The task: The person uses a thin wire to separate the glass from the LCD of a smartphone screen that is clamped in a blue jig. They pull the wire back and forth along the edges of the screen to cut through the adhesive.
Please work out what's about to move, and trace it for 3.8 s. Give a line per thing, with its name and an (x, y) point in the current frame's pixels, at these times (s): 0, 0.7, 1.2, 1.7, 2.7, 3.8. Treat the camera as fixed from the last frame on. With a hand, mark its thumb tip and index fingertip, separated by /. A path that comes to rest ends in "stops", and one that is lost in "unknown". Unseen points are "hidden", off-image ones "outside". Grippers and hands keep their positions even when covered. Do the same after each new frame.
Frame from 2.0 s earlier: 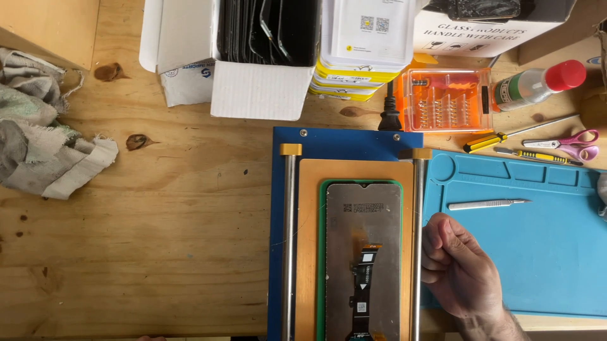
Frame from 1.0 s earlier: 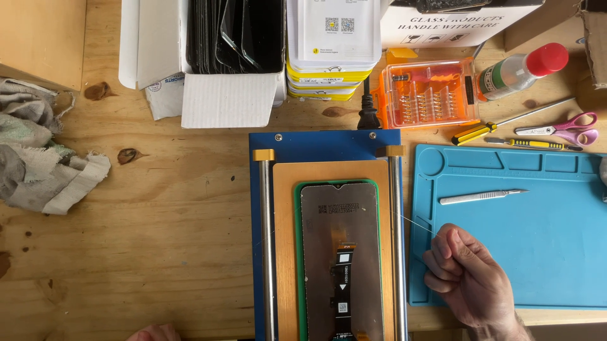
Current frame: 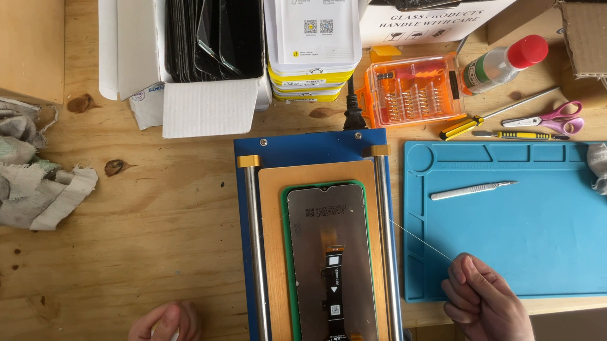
thin cutting wire: (420, 240) (428, 245) (437, 250) (442, 253) (432, 238) (410, 221)
small white wire spool: (172, 333) (175, 309) (197, 294) (211, 288) (198, 319) outside
left hand: (176, 306)/outside (185, 282)/(184, 324) (209, 266)/(200, 307) (219, 261)/(214, 301) (207, 290)/(198, 326) (176, 327)/outside
right hand: (466, 260)/(466, 283) (483, 269)/(480, 292) (499, 279)/(496, 299) (511, 282)/(511, 303) (494, 259)/(494, 278) (457, 231)/(454, 253)

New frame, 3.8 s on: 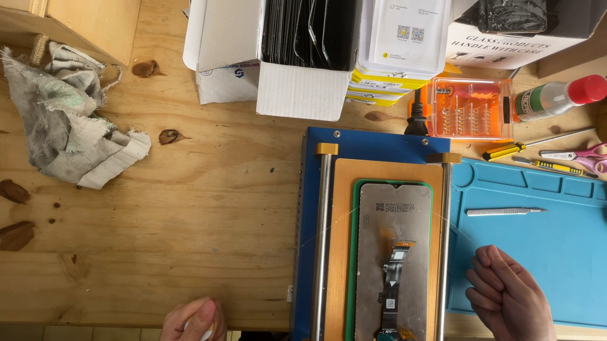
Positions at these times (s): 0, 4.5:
left hand: (213, 302)/(209, 339) (168, 322)/outside

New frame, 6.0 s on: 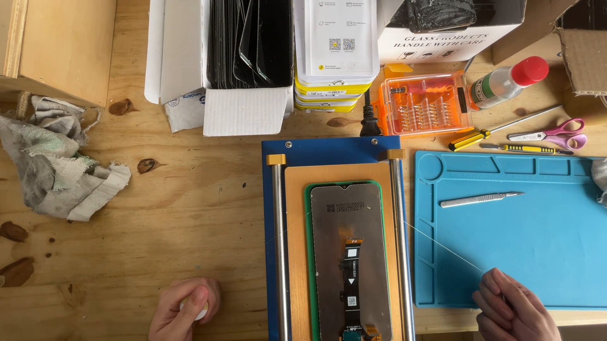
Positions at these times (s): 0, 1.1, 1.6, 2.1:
thin cutting wire: (442, 246) (457, 255) (459, 262) (472, 249)
small white wire spool: (197, 310) (225, 280) (238, 268) (249, 268)
left hand: (204, 288)/(206, 319) (235, 257)/(224, 292) (250, 247)/(241, 284) (252, 247)/(234, 276)
right hand: (495, 266)/(502, 297) (523, 285)/(537, 315) unknown

